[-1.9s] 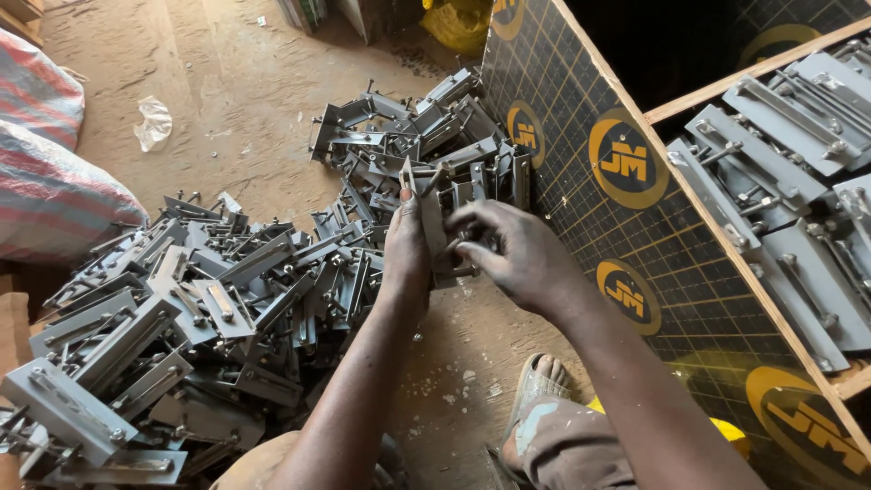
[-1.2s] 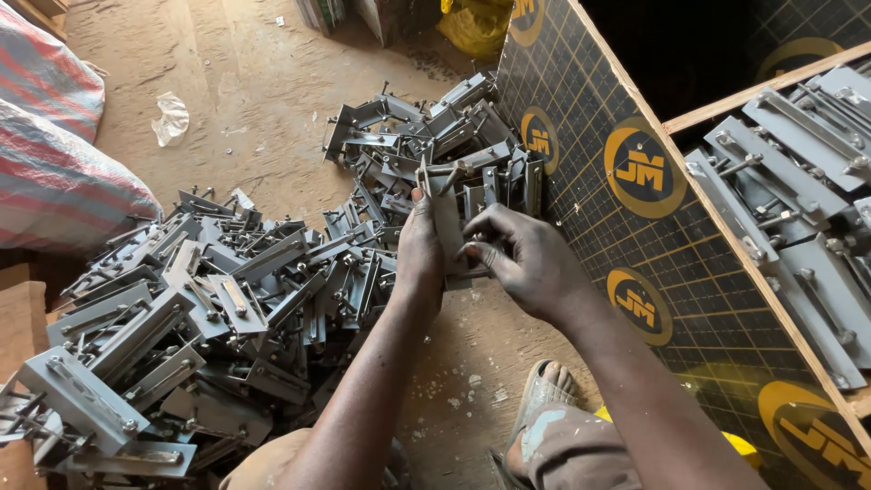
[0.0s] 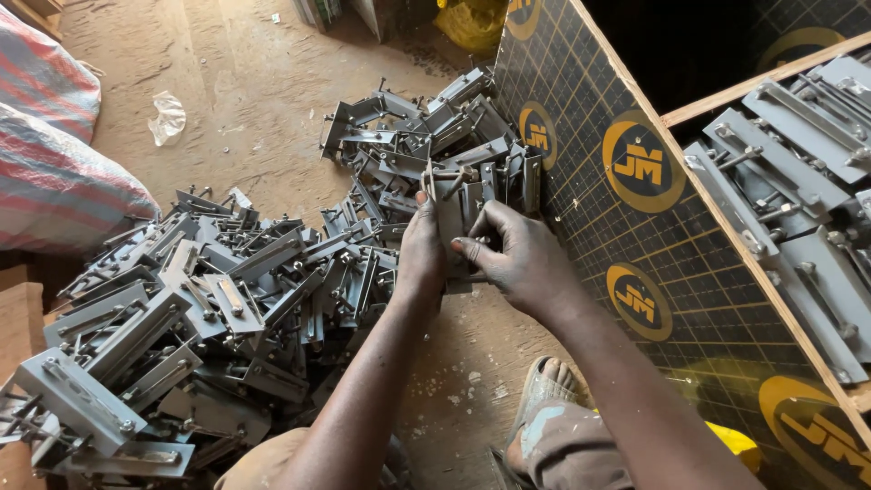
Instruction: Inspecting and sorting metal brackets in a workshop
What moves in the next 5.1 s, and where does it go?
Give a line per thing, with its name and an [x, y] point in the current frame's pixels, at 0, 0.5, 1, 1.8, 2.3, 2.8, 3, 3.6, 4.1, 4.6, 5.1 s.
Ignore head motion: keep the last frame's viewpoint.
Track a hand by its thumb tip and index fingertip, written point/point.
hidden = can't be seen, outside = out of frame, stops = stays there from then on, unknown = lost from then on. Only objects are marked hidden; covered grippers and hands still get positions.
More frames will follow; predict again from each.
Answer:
gray metal bracket with bolts: [449, 225] [442, 223] [421, 217] [415, 214] [420, 214] [435, 221] stops
left hand: [421, 191]/[450, 202] [414, 188]/[450, 203] [374, 202]/[421, 201] [374, 194]/[417, 193] [379, 195]/[425, 194] [400, 196]/[445, 203] [395, 198]/[441, 202] [395, 195]/[435, 202] [390, 192]/[438, 200] stops
right hand: [461, 244]/[467, 240] [467, 219]/[474, 231] [443, 249]/[442, 221] [435, 246]/[436, 231] [453, 239]/[451, 225] [450, 255]/[460, 240] [448, 252]/[452, 237] [444, 259]/[453, 236] stops

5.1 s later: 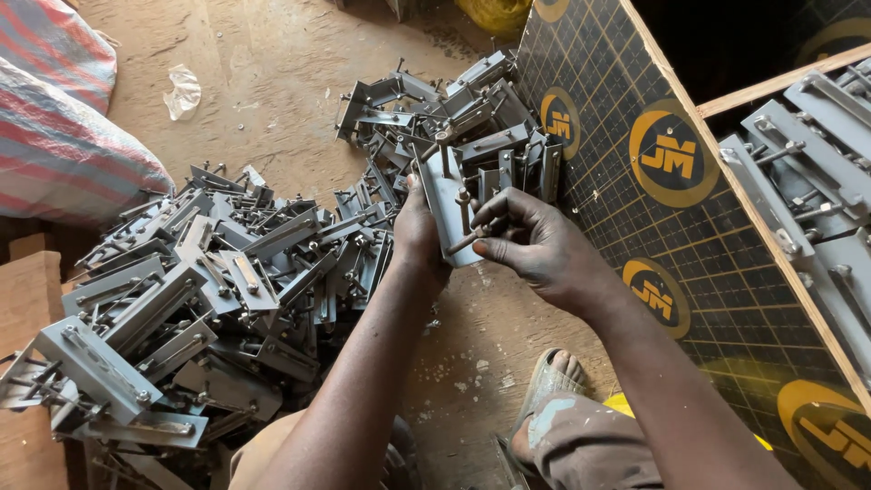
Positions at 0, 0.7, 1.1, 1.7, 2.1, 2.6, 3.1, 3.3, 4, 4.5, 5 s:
gray metal bracket with bolts: [450, 207] [450, 209] [455, 208] [451, 210] [453, 210] [471, 215] [475, 219] [477, 229] [490, 225] stops
left hand: [409, 176]/[457, 186] [410, 176]/[455, 189] [415, 175]/[455, 192] [412, 177]/[452, 191] [415, 174]/[456, 191] [442, 167]/[466, 193] [462, 169]/[472, 193] [467, 161]/[475, 195] [491, 174]/[493, 200] [478, 167]/[483, 199] [488, 171]/[489, 198]
right hand: [465, 241]/[478, 225] [461, 238]/[478, 231] [459, 232]/[486, 245] [463, 242]/[478, 231] [464, 241]/[479, 241] [481, 223]/[496, 221] [492, 207]/[513, 233] [512, 191]/[522, 201] [525, 201]/[537, 186] [525, 189]/[547, 196] [520, 193]/[530, 183]

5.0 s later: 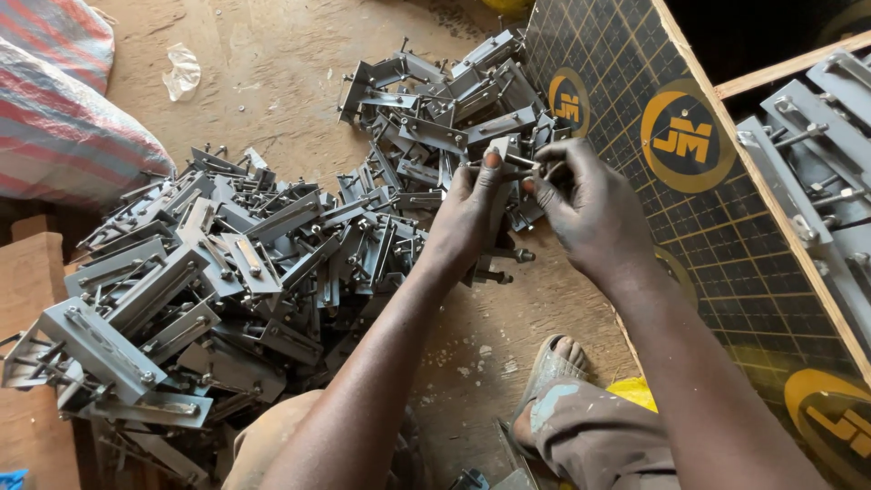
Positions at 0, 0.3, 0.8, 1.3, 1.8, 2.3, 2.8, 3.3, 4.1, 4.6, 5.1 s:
gray metal bracket with bolts: [495, 210] [499, 212] [499, 212] [497, 210] [497, 209] [498, 209] [499, 210] [500, 212] [500, 213] [505, 220] [512, 236]
left hand: [498, 151]/[498, 180] [510, 162]/[497, 180] [521, 162]/[504, 180] [509, 162]/[495, 180] [507, 161]/[494, 177] [512, 166]/[497, 182] [519, 165]/[502, 182] [518, 166]/[501, 183] [520, 158]/[521, 186] [494, 150]/[538, 187] [516, 156]/[530, 184]
right hand: [531, 175]/[541, 165] [541, 178]/[551, 206] [538, 178]/[550, 197] [538, 183]/[547, 210] [535, 185]/[548, 204] [532, 178]/[549, 197] [538, 176]/[558, 209] [539, 182]/[555, 199] [547, 165]/[567, 205] [541, 170]/[545, 150] [547, 157]/[553, 192]

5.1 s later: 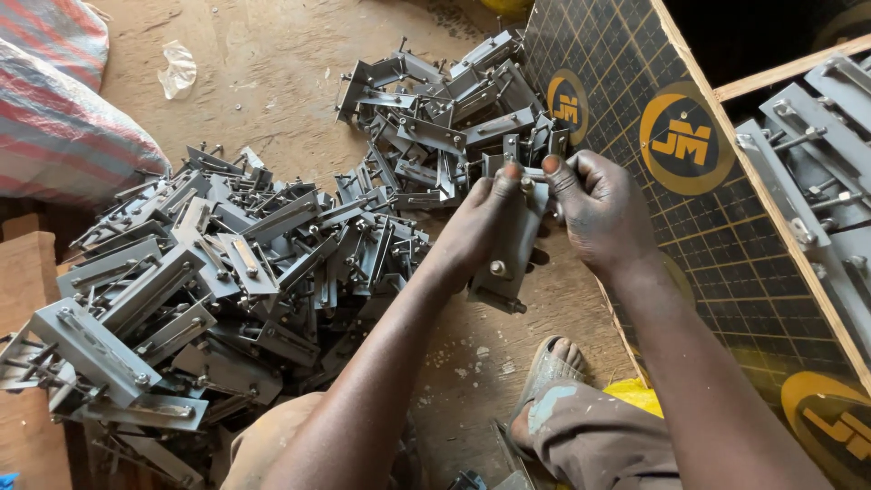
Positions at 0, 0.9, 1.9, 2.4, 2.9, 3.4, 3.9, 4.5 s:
left hand: [517, 156]/[530, 185] [514, 162]/[536, 189] [512, 171]/[539, 198] [509, 169]/[533, 197] [509, 169]/[534, 198] [514, 164]/[540, 195] [507, 168]/[535, 197] [503, 168]/[530, 194]
right hand: [547, 158]/[552, 193] [556, 155]/[544, 167] [534, 174]/[554, 139] [523, 182]/[557, 160] [538, 175]/[546, 165] [528, 183]/[539, 167] [527, 178]/[547, 155] [534, 175]/[547, 158]

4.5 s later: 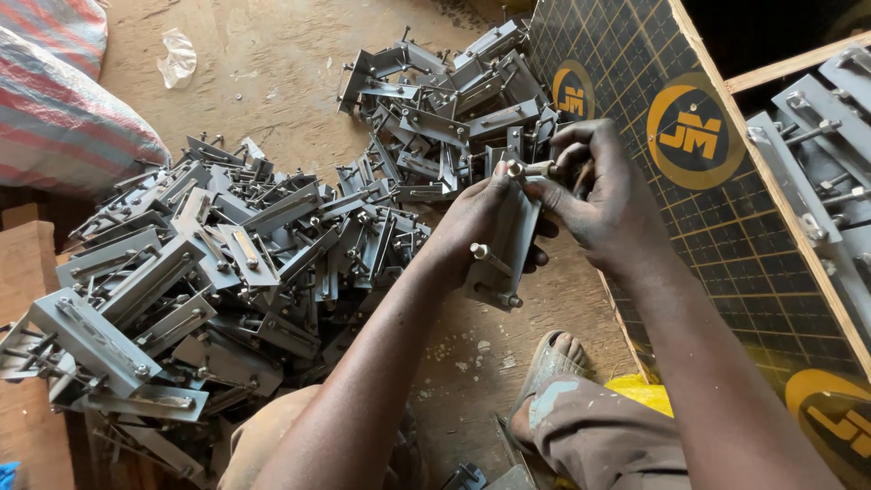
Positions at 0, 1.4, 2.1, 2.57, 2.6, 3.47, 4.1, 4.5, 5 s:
gray metal bracket with bolts: [506, 235] [506, 235] [462, 201] [473, 202] [474, 202] [473, 200] [472, 200] [480, 206] [480, 204]
left hand: [510, 161]/[536, 188] [510, 160]/[531, 187] [421, 141]/[455, 158] [447, 143]/[461, 167] [447, 144]/[461, 167] [444, 140]/[458, 163] [445, 146]/[456, 169] [449, 143]/[459, 161] [445, 147]/[461, 168]
right hand: [541, 168]/[555, 150] [539, 175]/[550, 158] [478, 218]/[492, 223] [487, 225]/[503, 209] [484, 227]/[503, 206] [493, 224]/[494, 209] [496, 234]/[498, 196] [499, 233]/[505, 222] [498, 230]/[508, 206]

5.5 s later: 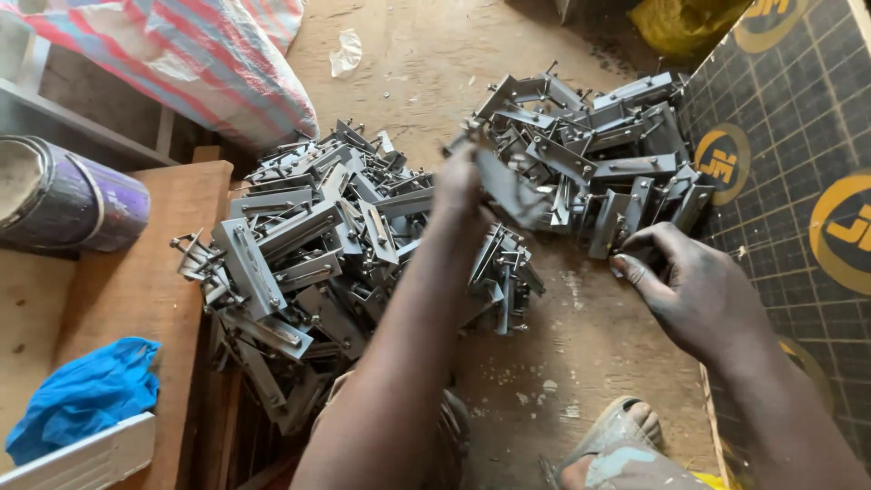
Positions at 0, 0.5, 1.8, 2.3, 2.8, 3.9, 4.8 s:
gray metal bracket with bolts: [501, 184] [339, 229] stops
gray metal bracket with bolts: [536, 213] [536, 213] [536, 213] [546, 212] [727, 237] [732, 201] [640, 202]
left hand: [465, 148]/[472, 146] [388, 218]/[358, 191] [587, 250]/[578, 256] [562, 227]/[553, 227] [729, 257]/[723, 251] [673, 157]/[695, 192] [631, 146]/[585, 185]
right hand: [618, 262]/[629, 254] [605, 259]/[608, 248] [589, 418]/[618, 390] unknown

